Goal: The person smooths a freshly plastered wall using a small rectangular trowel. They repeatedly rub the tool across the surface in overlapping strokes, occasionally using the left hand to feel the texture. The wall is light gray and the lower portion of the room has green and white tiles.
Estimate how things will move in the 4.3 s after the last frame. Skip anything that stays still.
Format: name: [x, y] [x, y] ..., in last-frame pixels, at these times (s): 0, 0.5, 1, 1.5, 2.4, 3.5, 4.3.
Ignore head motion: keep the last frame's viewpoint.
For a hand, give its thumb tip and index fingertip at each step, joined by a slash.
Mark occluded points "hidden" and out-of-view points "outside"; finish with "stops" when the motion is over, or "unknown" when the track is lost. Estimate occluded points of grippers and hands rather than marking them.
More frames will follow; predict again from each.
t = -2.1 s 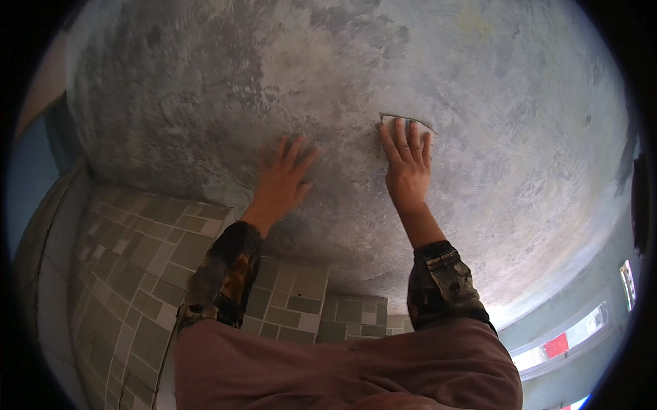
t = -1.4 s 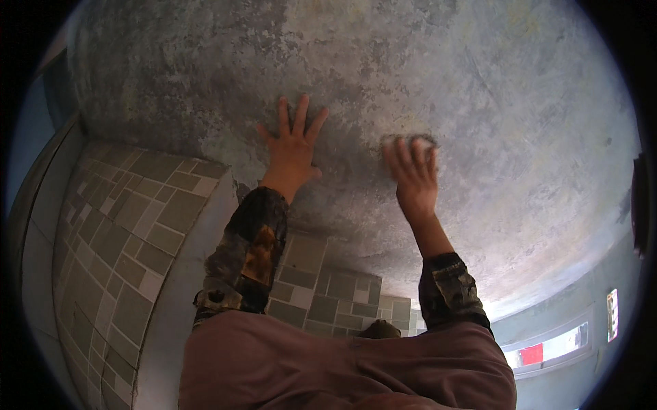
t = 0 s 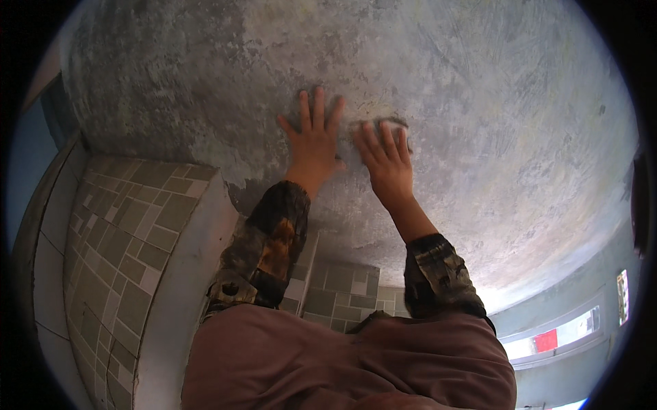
small pale rectangular smoothing pad: [382, 137] [392, 146] [419, 139] [431, 131] [427, 156] [432, 176] [458, 178]
left hand: [341, 163]/[338, 98] [342, 163]/[337, 98] [341, 163]/[334, 96] [368, 158]/[379, 96] [369, 163]/[373, 96] [368, 165]/[373, 98] [409, 169]/[426, 108]
right hand: [382, 151]/[361, 128] [389, 151]/[369, 127] [407, 156]/[394, 130] [418, 156]/[407, 131] [420, 178]/[411, 153] [422, 184]/[413, 160] [450, 184]/[443, 162]

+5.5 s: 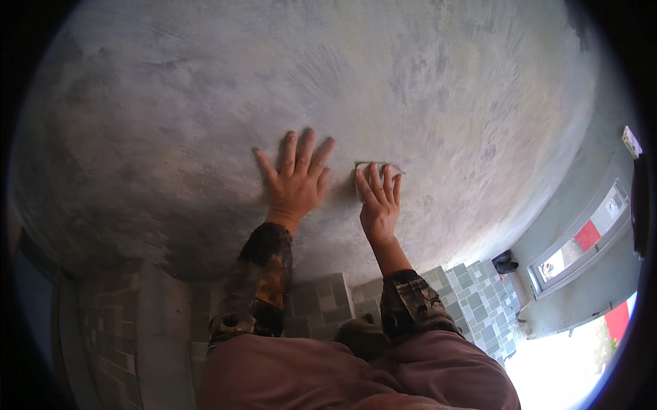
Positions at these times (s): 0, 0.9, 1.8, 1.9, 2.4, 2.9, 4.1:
small pale rectangular smoothing pad: [378, 178] [389, 198] [407, 201] [405, 199] [403, 213] [407, 219] [383, 244]
left hand: [326, 171]/[329, 142] [328, 177]/[318, 150] [367, 217]/[338, 201] [368, 218]/[340, 201] [372, 219]/[346, 201] [369, 224]/[346, 203] [355, 223]/[324, 206]
right hand: [369, 193]/[358, 172] [384, 210]/[368, 201] [403, 214]/[388, 204] [402, 214]/[389, 203] [400, 219]/[386, 211] [402, 224]/[389, 219] [381, 254]/[366, 249]

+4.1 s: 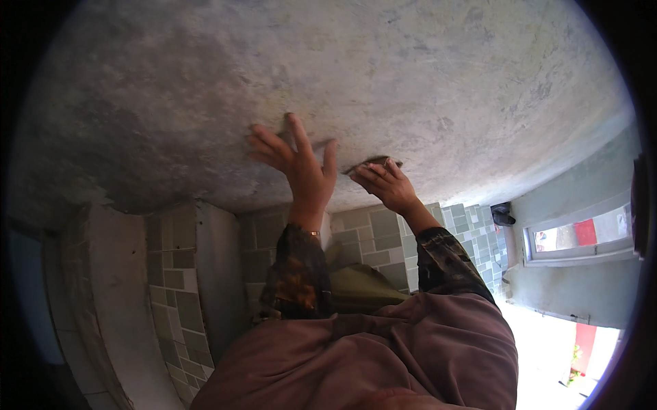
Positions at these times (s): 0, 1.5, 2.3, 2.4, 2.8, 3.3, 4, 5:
small pale rectangular smoothing pad: [374, 171] [434, 135] [454, 118] [455, 114] [489, 92] [460, 112] [421, 163] [385, 171]
left hand: [336, 141]/[289, 114] [356, 146]/[290, 115] [372, 151]/[338, 113] [374, 152]/[343, 113] [374, 154]/[355, 115] [375, 156]/[360, 118] [357, 148]/[321, 114] [360, 154]/[334, 120]
right hand: [371, 183]/[352, 174] [423, 148]/[409, 134] [436, 130]/[432, 110] [437, 127]/[432, 106] [472, 110]/[471, 82] [452, 122]/[441, 101] [416, 176]/[402, 163] [381, 192]/[366, 177]

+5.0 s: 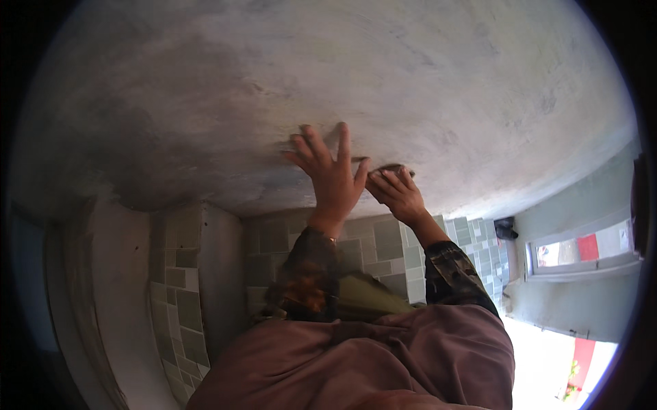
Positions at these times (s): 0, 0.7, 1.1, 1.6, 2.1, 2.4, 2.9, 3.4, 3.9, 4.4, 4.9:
small pale rectangular smoothing pad: [390, 178] [332, 123] [207, 114] [167, 126] [142, 138] [126, 110] [145, 91] hidden hidden hidden hidden
left hand: [367, 160]/[342, 127] [277, 162]/[248, 125] [232, 185]/[196, 149] [191, 200]/[157, 180] [182, 204]/[153, 191] [167, 199]/[140, 186] unknown
right hand: [386, 199]/[371, 183] [329, 138]/[303, 124] [216, 132]/[186, 126] [181, 143]/[152, 139] [158, 154]/[134, 154] [144, 126]/[116, 127] [160, 116]/[136, 113] unknown

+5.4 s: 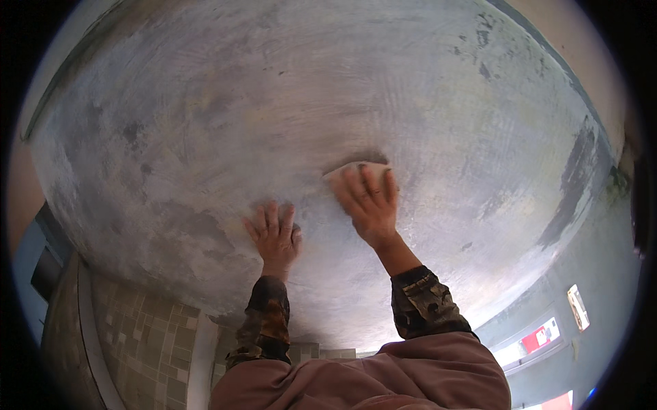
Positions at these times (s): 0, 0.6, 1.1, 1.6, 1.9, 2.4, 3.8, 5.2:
small pale rectangular smoothing pad: [359, 182] [459, 148] [437, 144] [486, 142] [480, 150] [521, 129] [518, 182] [544, 142]
left hand: [296, 228]/[292, 205] [286, 229]/[275, 205] [360, 186]/[351, 157] [362, 181]/[347, 149] [364, 183]/[350, 145] [471, 157]/[484, 129] [483, 144]/[490, 114] unknown
right hand: [352, 202]/[336, 188] [431, 159]/[442, 136] [426, 167]/[420, 143] [466, 146]/[470, 120] [482, 151]/[475, 124] [499, 145]/[511, 125] [502, 192]/[511, 170] [539, 148]/[544, 128]

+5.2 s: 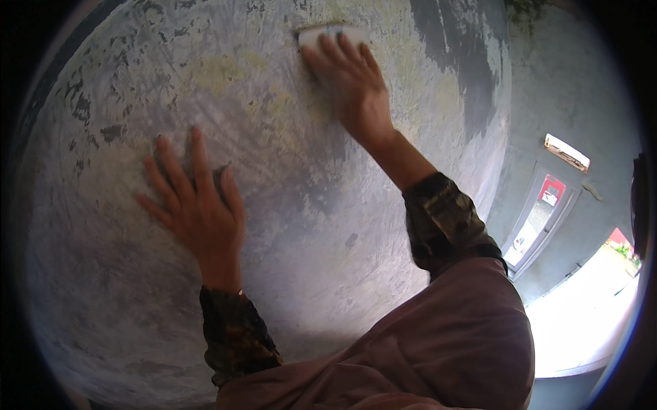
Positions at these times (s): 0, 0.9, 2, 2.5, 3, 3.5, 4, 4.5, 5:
small pale rectangular smoothing pad: [335, 50] [329, 28] outside outside outside outside outside [287, 5] [283, 22]
right hand: [339, 61]/[313, 36] [318, 66]/[305, 33] [319, 22]/[281, 1] [296, 7]/outside [284, 7]/outside [274, 14]/outside [273, 10]/outside [292, 22]/[252, 7] [299, 45]/[264, 23]

